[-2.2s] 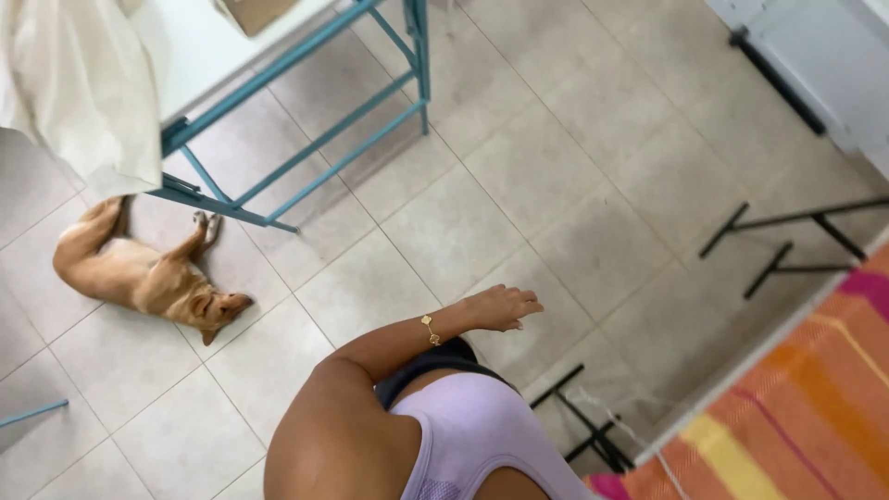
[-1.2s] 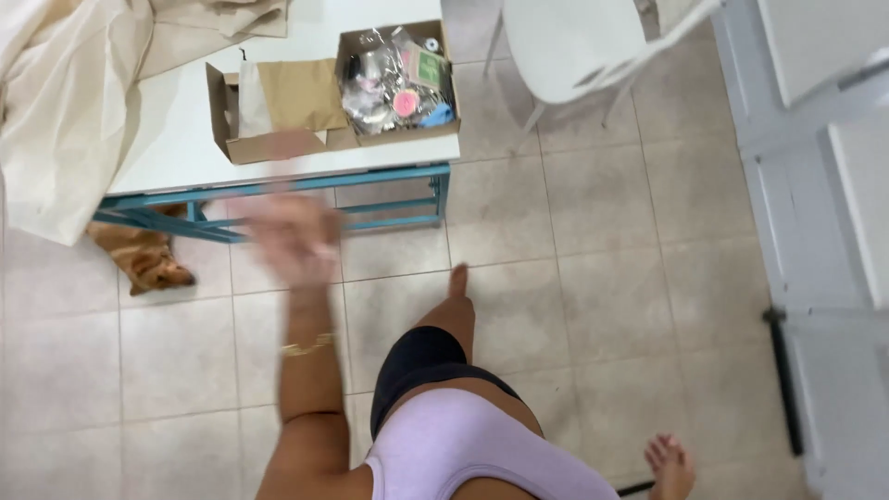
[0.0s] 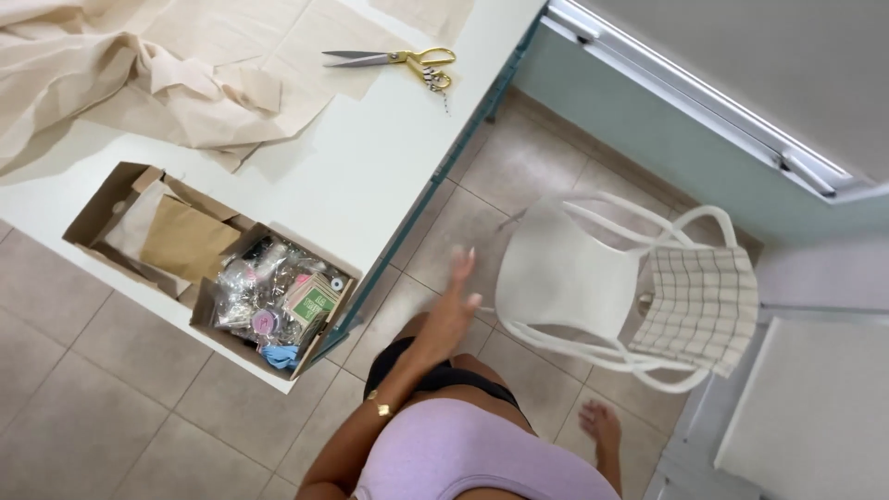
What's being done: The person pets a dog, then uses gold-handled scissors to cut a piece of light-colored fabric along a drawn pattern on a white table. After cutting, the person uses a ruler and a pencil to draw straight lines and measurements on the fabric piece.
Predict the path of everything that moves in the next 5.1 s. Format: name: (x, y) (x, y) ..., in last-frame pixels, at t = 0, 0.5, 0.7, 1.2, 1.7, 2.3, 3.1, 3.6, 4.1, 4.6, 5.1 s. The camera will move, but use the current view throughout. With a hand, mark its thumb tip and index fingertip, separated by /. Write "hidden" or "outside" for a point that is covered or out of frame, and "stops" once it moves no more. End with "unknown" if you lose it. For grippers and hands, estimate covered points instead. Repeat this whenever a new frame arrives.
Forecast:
gold-handled scissors: (400, 58) (400, 58) (400, 58) (400, 58) (400, 58) (398, 52) outside outside outside stops
small rectangular fabric pattern piece: hidden hidden hidden hidden hidden hidden hidden outside outside (357, 61) (361, 63)
left hand: (468, 286)/(451, 246) (570, 261)/(575, 200) (488, 171)/(467, 114) (427, 72)/(391, 66) outside (379, 78)/(361, 68) outside outside outside (345, 78)/(328, 81) (346, 85)/(314, 74)
right hand: (589, 400)/(585, 398) (527, 285)/(531, 285) (523, 269)/(526, 274) (562, 110)/(557, 114) outside (416, 67)/(400, 32) outside outside outside (378, 54)/(356, 28) (377, 46)/(361, 15)

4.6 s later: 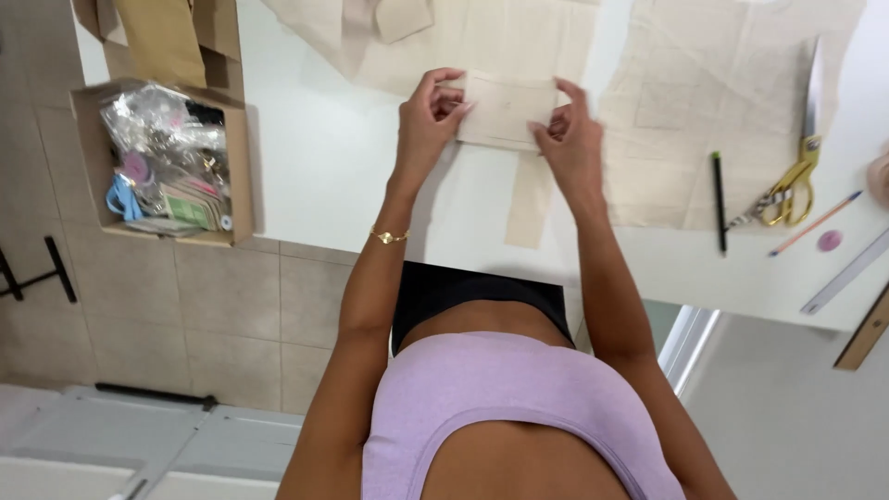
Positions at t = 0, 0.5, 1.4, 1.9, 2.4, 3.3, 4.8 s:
gold-handled scissors: (808, 147) (808, 147) (808, 147) (808, 147) (808, 147) (808, 147) (876, 142)
left hand: (472, 108)/(460, 86) (471, 108)/(464, 62) (462, 110)/(460, 61) (463, 108)/(457, 64) (461, 103)/(452, 61) (490, 123)/(526, 102) (494, 203)/(499, 185)
right hand: (530, 131)/(552, 88) (536, 128)/(572, 89) (531, 130)/(567, 91) (533, 129)/(566, 95) (534, 124)/(567, 92) (537, 120)/(575, 90) (844, 186)/(875, 197)

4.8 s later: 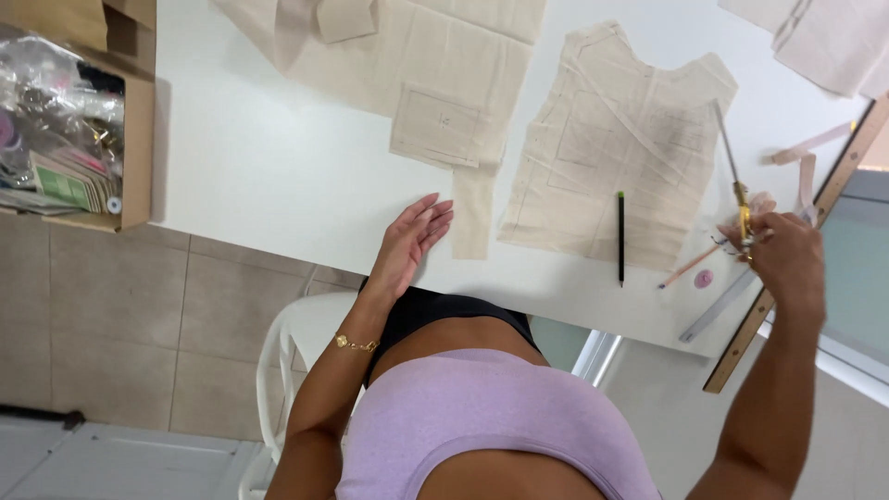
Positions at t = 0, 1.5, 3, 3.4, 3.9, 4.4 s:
gold-handled scissors: (740, 194) (488, 78) (588, 115) (618, 135) (563, 117) (563, 118)
left hand: (424, 211)/(431, 195) (409, 110)/(394, 81) (473, 142)/(477, 105) (498, 147)/(489, 104) (495, 148)/(470, 101) (495, 149)/(465, 102)
right hand: (716, 228)/(738, 240) (479, 116)/(504, 95) (601, 151)/(610, 140) (642, 165)/(648, 167) (587, 150)/(608, 135) (591, 150)/(609, 139)

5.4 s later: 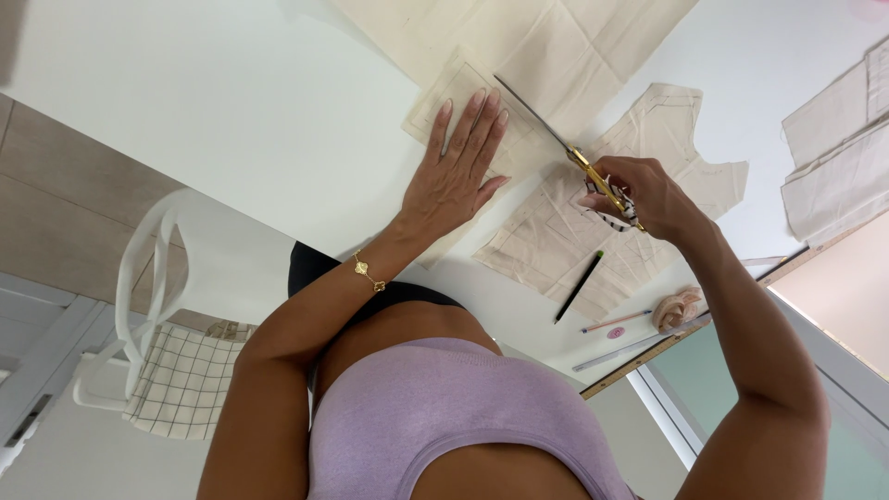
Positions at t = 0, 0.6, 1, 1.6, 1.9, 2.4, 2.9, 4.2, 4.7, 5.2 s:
gold-handled scissors: (575, 156) (566, 145) (562, 137) (547, 126) (531, 114) (528, 108) (523, 99) (351, 213) (369, 191) (368, 188)
right hand: (579, 202)/(601, 199) (569, 192)/(589, 188) (565, 187)/(594, 182) (553, 173)/(568, 168) (538, 164)/(553, 156) (535, 157)/(552, 153) (531, 154)/(560, 150) (323, 239)/(308, 256) (338, 214)/(329, 229) (335, 217)/(327, 235)

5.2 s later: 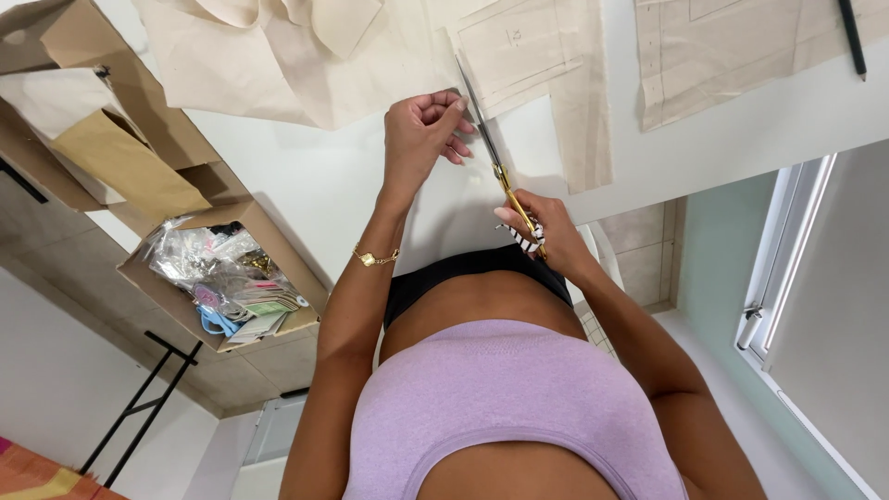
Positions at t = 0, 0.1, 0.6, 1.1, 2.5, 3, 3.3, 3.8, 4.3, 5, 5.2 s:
gold-handled scissors: (499, 172) (498, 172) (493, 158) (494, 158) (480, 131) (476, 116) (552, 221) (598, 256) (658, 255) (612, 230) (605, 226)
small rectangular fabric pattern piece: (515, 49) (515, 49) (515, 49) (515, 49) (515, 49) (515, 49) (515, 45) (512, 104) (495, 150) (511, 132) (514, 132)
L-shaped piece of cream fabric: hidden hidden hidden hidden hidden hidden (570, 103) (582, 124) (565, 127) (561, 99) (564, 99)
left hand: (465, 105)/(465, 109) (464, 105)/(465, 109) (468, 105)/(467, 107) (468, 106)/(468, 108) (464, 106)/(469, 117) (462, 106)/(465, 118) (488, 99)/(502, 85) (558, 161)/(561, 109) (559, 176)/(563, 126) (560, 151)/(530, 115) (557, 154)/(528, 117)
right hand: (497, 213)/(506, 228) (496, 214)/(506, 229) (491, 197)/(500, 213) (493, 199)/(505, 216) (472, 157)/(504, 184) (473, 155)/(500, 181) (540, 257)/(553, 270) (585, 288)/(581, 305) (657, 284)/(678, 292) (611, 267)/(619, 273) (600, 258)/(614, 261)

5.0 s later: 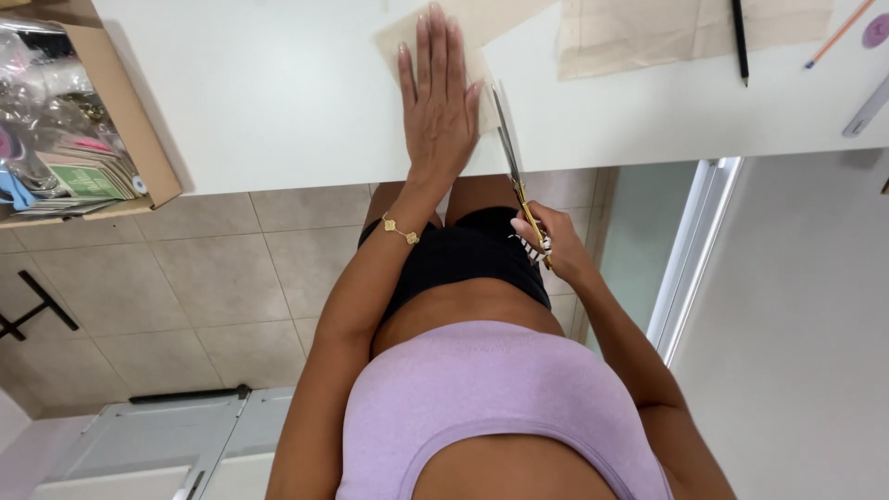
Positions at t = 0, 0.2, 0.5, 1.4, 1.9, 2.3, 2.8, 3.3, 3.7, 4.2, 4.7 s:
gold-handled scissors: (518, 187) (512, 180) (518, 178) (509, 163) (509, 167) (517, 173) (503, 153) (504, 153) (510, 156) (500, 147) (490, 137)
left hand: (478, 81)/(454, 31) (474, 78)/(450, 28) (473, 80)/(452, 32) (441, 94)/(426, 44) stops
right hand: (512, 224)/(519, 238) (502, 210)/(517, 225) (503, 208)/(524, 224) (499, 193)/(520, 214) (498, 195)/(517, 216) (505, 201)/(529, 222) (495, 185)/(519, 206) (492, 183)/(516, 203) (498, 186)/(524, 206) (488, 179)/(513, 200) (476, 164)/(503, 186)

